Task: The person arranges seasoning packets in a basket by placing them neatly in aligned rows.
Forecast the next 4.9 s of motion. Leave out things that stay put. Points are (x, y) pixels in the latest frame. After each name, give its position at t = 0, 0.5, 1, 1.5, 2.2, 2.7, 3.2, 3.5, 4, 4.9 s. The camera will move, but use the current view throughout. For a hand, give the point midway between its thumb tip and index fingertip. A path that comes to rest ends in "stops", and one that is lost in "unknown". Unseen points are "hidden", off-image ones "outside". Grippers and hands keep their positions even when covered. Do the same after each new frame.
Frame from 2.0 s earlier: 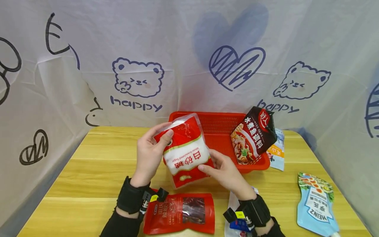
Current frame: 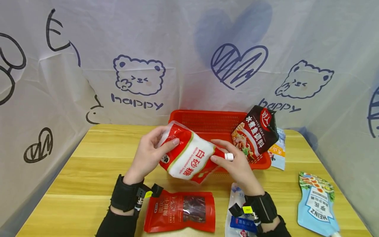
red and white sugar pouch with spout: (192, 155) (190, 148) (194, 147) (196, 158) (199, 157) (198, 149) (198, 149) (201, 153) (200, 157) (205, 144)
left hand: (177, 136) (172, 130) (173, 131) (179, 141) (181, 143) (179, 137) (179, 138) (183, 144) (187, 149) (187, 142)
right hand: (210, 147) (205, 153) (211, 148) (216, 150) (220, 145) (219, 142) (220, 142) (222, 141) (220, 143) (215, 142)

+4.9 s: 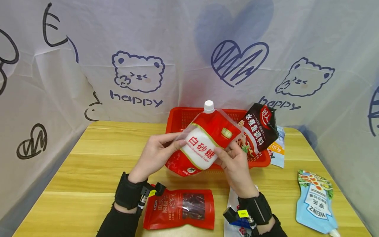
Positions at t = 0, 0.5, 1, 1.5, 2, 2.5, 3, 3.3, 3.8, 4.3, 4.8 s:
red and white sugar pouch with spout: (204, 142) (207, 146) (204, 154) (202, 155) (202, 171) (201, 169) (217, 136) (230, 123) (234, 128) (236, 132) (233, 132)
left hand: (187, 140) (190, 145) (187, 140) (187, 139) (196, 154) (194, 152) (181, 131) (181, 138) (184, 159) stops
right hand: (214, 140) (219, 142) (215, 143) (213, 144) (217, 147) (214, 149) (240, 118) (253, 105) (244, 111) (245, 114) (243, 114)

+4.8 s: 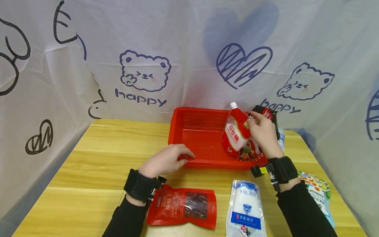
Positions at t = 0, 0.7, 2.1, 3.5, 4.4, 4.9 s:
red and white sugar pouch with spout: (236, 132) (243, 127) stops
red dried chili packet: (182, 207) (182, 207) (179, 201) (220, 179) (205, 137) (202, 137)
left hand: (190, 159) (189, 159) (190, 159) (189, 158) (190, 157) (198, 141)
right hand: (246, 115) (229, 135) (189, 200) (226, 181) (212, 142) (209, 142)

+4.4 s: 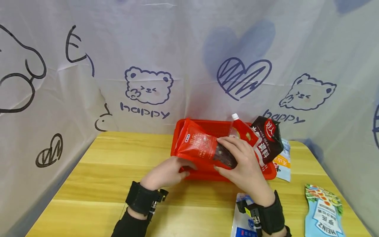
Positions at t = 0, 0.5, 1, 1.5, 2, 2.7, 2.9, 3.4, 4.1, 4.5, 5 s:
red dried chili packet: (207, 147) (204, 147) (199, 147) (201, 149) (203, 152) (209, 147) (209, 148) (214, 151) (216, 167) (223, 154) (229, 130)
left hand: (192, 168) (199, 152) (194, 145) (194, 148) (196, 149) (202, 157) (202, 157) (198, 159) (199, 167) (195, 149) (197, 161)
right hand: (214, 152) (211, 153) (206, 154) (209, 150) (210, 150) (212, 149) (212, 149) (233, 138) (230, 150) (240, 139) (239, 119)

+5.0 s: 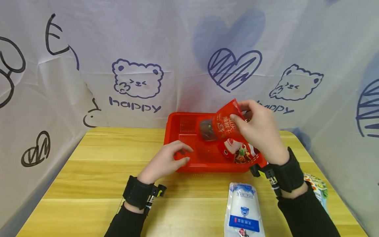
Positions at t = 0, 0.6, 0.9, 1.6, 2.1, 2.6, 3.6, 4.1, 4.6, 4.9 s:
red dried chili packet: (220, 123) (214, 136) (214, 139) (212, 139) (213, 133) stops
light blue and orange salt packet: (273, 149) (273, 149) (273, 149) (273, 149) (273, 149) (273, 149) (273, 147) (272, 149) (276, 155) (283, 154)
left hand: (190, 154) (189, 163) stops
right hand: (230, 112) (215, 121) (216, 121) (215, 121) (221, 110) (270, 110) (268, 146) (265, 149) (274, 150) (286, 151)

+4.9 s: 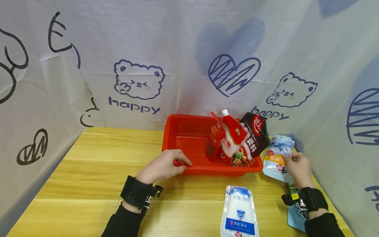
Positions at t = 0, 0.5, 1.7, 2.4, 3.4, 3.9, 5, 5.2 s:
light blue and orange salt packet: (278, 158) (290, 152) (200, 148) (196, 153) (192, 157) (192, 161) (204, 151) (204, 150)
left hand: (188, 165) (187, 164) (186, 161) (183, 140) (185, 143) (191, 150) (194, 157) (194, 157)
right hand: (281, 155) (293, 151) (208, 149) (201, 152) (197, 150) (201, 145) (212, 139) (215, 138)

